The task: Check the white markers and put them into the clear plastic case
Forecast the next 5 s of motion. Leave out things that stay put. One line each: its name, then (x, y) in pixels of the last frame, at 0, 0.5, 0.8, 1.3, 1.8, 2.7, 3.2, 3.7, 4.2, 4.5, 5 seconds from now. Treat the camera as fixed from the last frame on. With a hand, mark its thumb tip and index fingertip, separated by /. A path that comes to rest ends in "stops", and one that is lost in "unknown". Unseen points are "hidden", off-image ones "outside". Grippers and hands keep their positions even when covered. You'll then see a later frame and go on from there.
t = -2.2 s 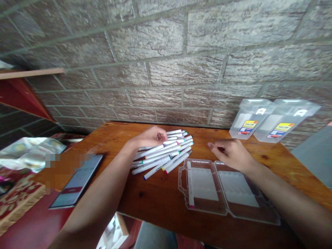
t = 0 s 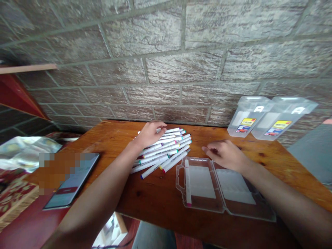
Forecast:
white marker with purple band: hidden hidden hidden (151, 127) (161, 122) (195, 137) (194, 134) (206, 133) (209, 133) (209, 133) (205, 133)
left hand: (166, 129)/(168, 129) (151, 130)/(155, 131) (152, 132)/(154, 133) (153, 128)/(155, 131) (165, 122)/(167, 123) (199, 133)/(196, 133) (191, 128)/(189, 131) (194, 133)/(198, 129) (200, 140)/(203, 130) (197, 137)/(200, 130) (189, 128)/(194, 129)
right hand: (203, 149)/(214, 158) (203, 148)/(215, 157) (203, 148)/(215, 157) (203, 149)/(214, 157) (203, 149)/(213, 157) (197, 151)/(197, 155) (204, 141)/(201, 143) (217, 129)/(216, 131) (217, 129)/(218, 133) (218, 129)/(219, 133) (219, 131)/(220, 131)

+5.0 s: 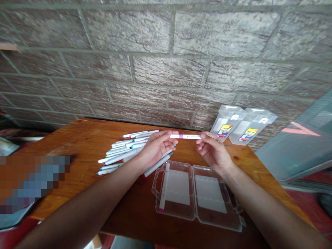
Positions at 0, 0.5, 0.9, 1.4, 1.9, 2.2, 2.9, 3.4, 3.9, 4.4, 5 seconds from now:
white marker with purple band: (187, 137) (190, 137) (189, 138) (188, 139) (189, 140) (189, 140) (188, 141) (188, 141) (188, 140) (187, 139) (190, 143)
left hand: (173, 132)/(177, 132) (176, 140)/(180, 133) (174, 135)/(180, 134) (173, 140)/(181, 134) (179, 148)/(180, 137) (178, 147)/(179, 137) (175, 137)/(179, 139) (175, 138)/(178, 139) (178, 146)/(178, 139) (173, 134)/(176, 135) (175, 141)/(179, 140)
right hand: (200, 136)/(201, 136) (199, 136)/(200, 137) (197, 139)/(199, 139) (196, 141)/(198, 140) (198, 137)/(198, 139) (199, 137)/(199, 140) (198, 137)/(199, 140) (197, 137)/(199, 140) (198, 137)/(199, 140) (199, 137)/(199, 139) (202, 142)/(200, 143)

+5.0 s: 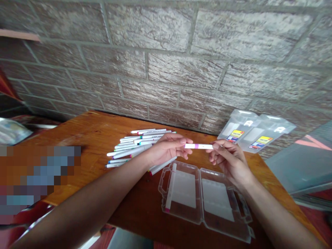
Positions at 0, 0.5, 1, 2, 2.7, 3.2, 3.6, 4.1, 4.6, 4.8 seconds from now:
left hand: (186, 142)/(190, 142) (186, 143)/(187, 143) (187, 145)/(190, 142) (188, 149)/(191, 142) (187, 141)/(190, 143) (190, 146)/(191, 141) stops

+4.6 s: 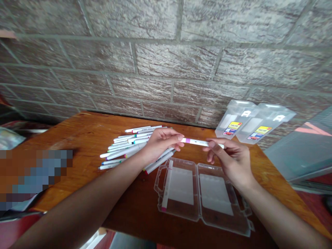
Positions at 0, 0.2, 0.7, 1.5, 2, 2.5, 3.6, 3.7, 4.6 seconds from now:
white marker with purple band: (199, 142) (199, 142) (198, 143) (198, 144) (198, 143) (198, 145) (200, 154) stops
left hand: (185, 138)/(184, 138) (186, 141)/(185, 139) (187, 143)/(185, 141) (189, 146)/(186, 142) (189, 148)/(189, 141) (189, 144)/(186, 143) (195, 158)/(194, 155) (194, 158)/(194, 154) (194, 153)/(194, 151)
right hand: (210, 143)/(207, 141) (209, 143)/(207, 141) (208, 143)/(205, 141) (207, 144)/(204, 142) (205, 143)/(204, 143) (202, 147)/(202, 144) (194, 157)/(193, 159) (194, 157)/(192, 156) (195, 155)/(194, 152)

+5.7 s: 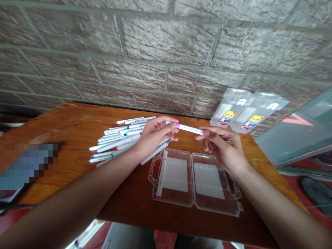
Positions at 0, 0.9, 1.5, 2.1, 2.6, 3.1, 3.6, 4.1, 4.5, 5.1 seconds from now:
white marker with purple band: (187, 129) (194, 140) (187, 131) (186, 128) (186, 128) (190, 128) (194, 127) (195, 129) stops
left hand: (179, 125)/(179, 123) (187, 139)/(186, 137) (179, 126)/(179, 125) (174, 121)/(174, 121) (173, 121)/(175, 121) (174, 122)/(179, 122) (177, 127)/(184, 121) (178, 129)/(184, 124) (179, 128)/(182, 125) (182, 131)/(182, 127)
right hand: (204, 131)/(199, 129) (191, 140)/(193, 143) (197, 135)/(196, 134) (205, 134)/(200, 128) (208, 134)/(201, 128) (204, 132)/(201, 126) (210, 127)/(207, 128) (209, 128)/(206, 130) (210, 127)/(208, 129) (206, 131)/(204, 131)

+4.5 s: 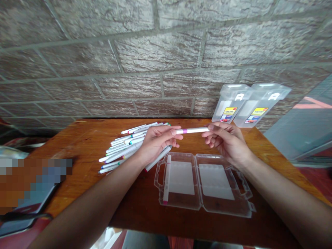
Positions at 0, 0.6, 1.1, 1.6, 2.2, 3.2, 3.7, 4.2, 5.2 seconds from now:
white marker with purple band: (192, 130) (191, 132) (195, 141) (198, 143) (197, 144) (191, 133) (188, 131) (189, 131) (192, 131)
left hand: (178, 132)/(181, 128) (181, 134)/(181, 130) (187, 142)/(186, 142) (186, 145)/(189, 144) (186, 147)/(188, 145) (181, 134)/(181, 133) (177, 131)/(178, 131) (177, 131)/(177, 131) (178, 131)/(182, 129)
right hand: (208, 127)/(207, 129) (203, 131)/(203, 132) (193, 144)/(195, 144) (192, 144)/(196, 148) (191, 146)/(195, 149) (198, 135)/(198, 133) (206, 133)/(202, 128) (209, 132)/(202, 128) (204, 128)/(203, 131)

